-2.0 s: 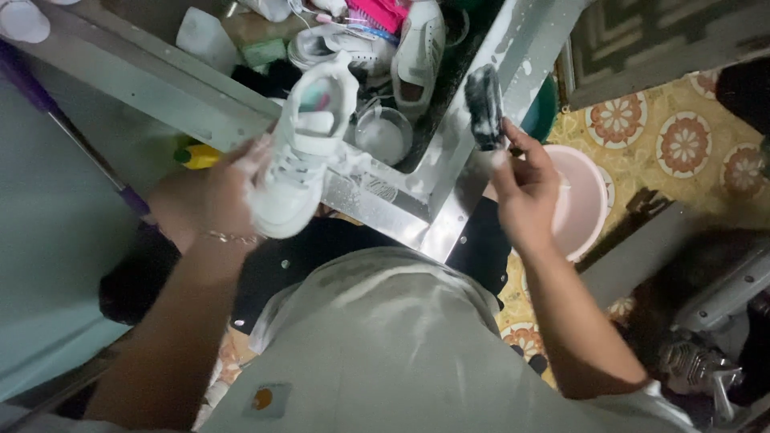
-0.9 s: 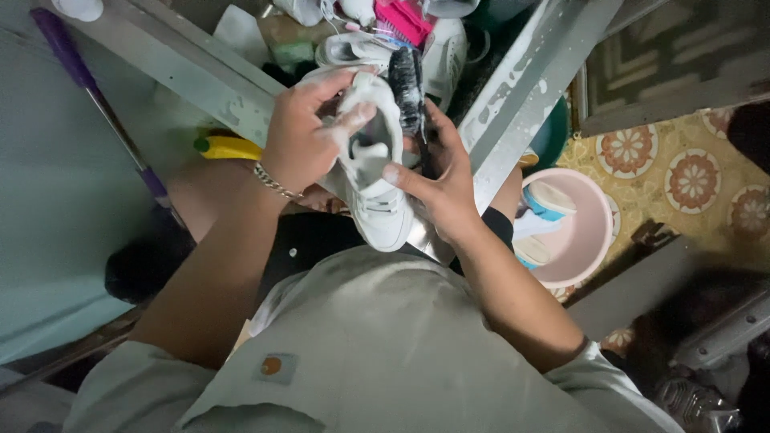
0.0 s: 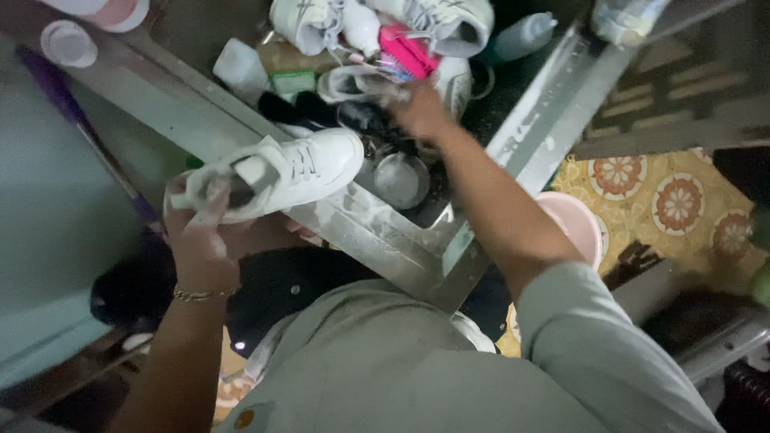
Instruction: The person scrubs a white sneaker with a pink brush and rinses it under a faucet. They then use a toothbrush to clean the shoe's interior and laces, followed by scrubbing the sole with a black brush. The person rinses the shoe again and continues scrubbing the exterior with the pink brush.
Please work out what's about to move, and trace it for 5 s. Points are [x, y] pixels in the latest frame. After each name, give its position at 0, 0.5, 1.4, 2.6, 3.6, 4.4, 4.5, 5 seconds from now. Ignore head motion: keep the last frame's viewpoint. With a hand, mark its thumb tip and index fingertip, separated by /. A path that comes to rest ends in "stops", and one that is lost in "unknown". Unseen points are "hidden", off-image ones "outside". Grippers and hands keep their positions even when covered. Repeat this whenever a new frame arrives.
white sneaker: [277, 174] [285, 184] [301, 176] [346, 127] [326, 136] [353, 171] [370, 175] [372, 226]
pink scrub brush: [407, 51] [389, 53] [394, 188] [414, 162] [441, 164] [449, 159] [461, 172] [455, 183]
left hand: [216, 179]/[206, 176] [247, 228]/[245, 211] [268, 196]/[280, 191] [335, 154]/[327, 123] [341, 151]/[298, 137] [376, 202]/[366, 177] [386, 195]/[373, 164] [408, 203]/[411, 179]
right hand: [386, 101]/[401, 87] [392, 73]/[426, 55] [409, 188]/[406, 177] [403, 187]/[408, 165] [406, 187]/[425, 161] [426, 185]/[452, 170] [440, 191]/[468, 173] [431, 203]/[447, 190]

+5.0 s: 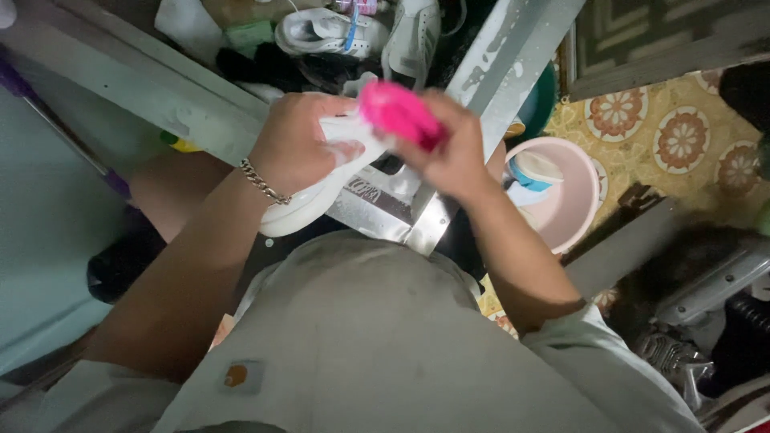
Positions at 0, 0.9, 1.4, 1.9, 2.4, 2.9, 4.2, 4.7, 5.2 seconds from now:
white sneaker: [327, 174] [327, 179] [332, 180] [346, 175] [357, 172] [349, 165] [324, 94] [304, 104] outside
pink scrub brush: [401, 115] [389, 121] [395, 115] [412, 118] [423, 120] [458, 110] [383, 152] [362, 20] outside
left hand: [361, 146]/[363, 121] [363, 145]/[362, 113] [359, 152]/[359, 119] [370, 158]/[366, 133] [374, 171]/[374, 147] [375, 189]/[382, 173] [338, 176]/[344, 147] [315, 141]/[296, 129] outside
right hand: [384, 144]/[398, 127] [375, 156]/[377, 130] [377, 147]/[381, 126] [396, 153]/[399, 134] [405, 155]/[409, 130] [447, 135]/[455, 112] [371, 177]/[381, 157] [365, 61]/outside outside

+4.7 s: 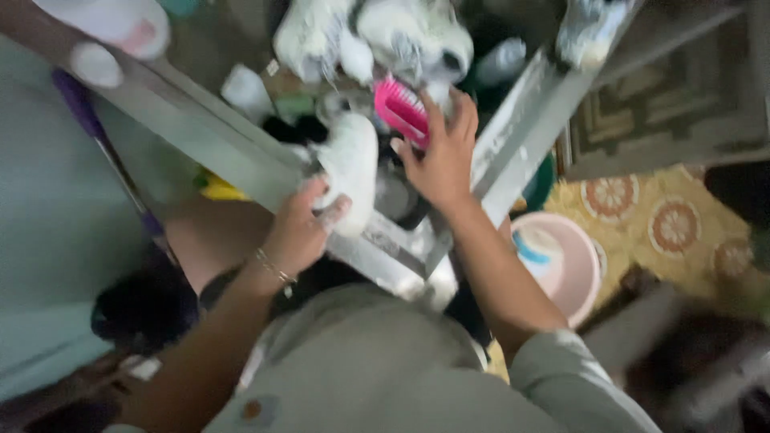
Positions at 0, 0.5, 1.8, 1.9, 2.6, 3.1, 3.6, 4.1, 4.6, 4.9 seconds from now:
white sneaker: [346, 171] [377, 83] [412, 36] [413, 36] [407, 48] [405, 51] [400, 60] [404, 55] [406, 62] [403, 55]
pink scrub brush: [403, 112] [409, 76] stops
left hand: [353, 201]/[335, 191] [319, 39]/[305, 23] [422, 65]/[387, 87] [419, 62]/[394, 76] [419, 48]/[395, 63] [417, 35]/[388, 72] [423, 55]/[396, 70] [433, 36]/[398, 70] [413, 31]/[394, 66] [421, 33]/[392, 75]
right hand: [401, 141]/[419, 98] [378, 77]/[409, 56] [420, 16]/[425, 31] [424, 20]/[426, 39] [425, 14]/[407, 45] [417, 17]/[401, 50] [415, 27]/[398, 57] [411, 9]/[399, 45] [414, 20]/[396, 51] [416, 7]/[398, 39]

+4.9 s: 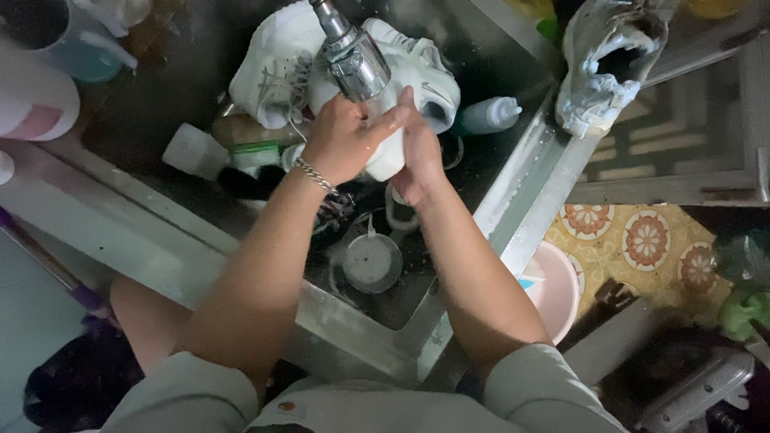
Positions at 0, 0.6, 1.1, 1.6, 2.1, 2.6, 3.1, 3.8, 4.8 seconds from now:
white sneaker: [383, 126] [412, 75] [422, 75] [363, 137] [375, 127] [370, 129] [371, 129] [378, 118] [375, 117]
left hand: [405, 106]/[370, 146] [399, 91]/[362, 137] [369, 110]/[366, 113] [340, 148]/[356, 134] [355, 137]/[371, 115] [338, 144]/[362, 121] [356, 158]/[365, 134] [367, 132]/[366, 106] [350, 98]/[375, 91]
right hand: [399, 77]/[376, 99] [411, 88]/[416, 71] [407, 118]/[488, 45] [396, 85]/[375, 88] [423, 95]/[389, 87] [411, 96]/[378, 88] [415, 96]/[379, 94] [426, 87]/[389, 80] [412, 82]/[388, 69]

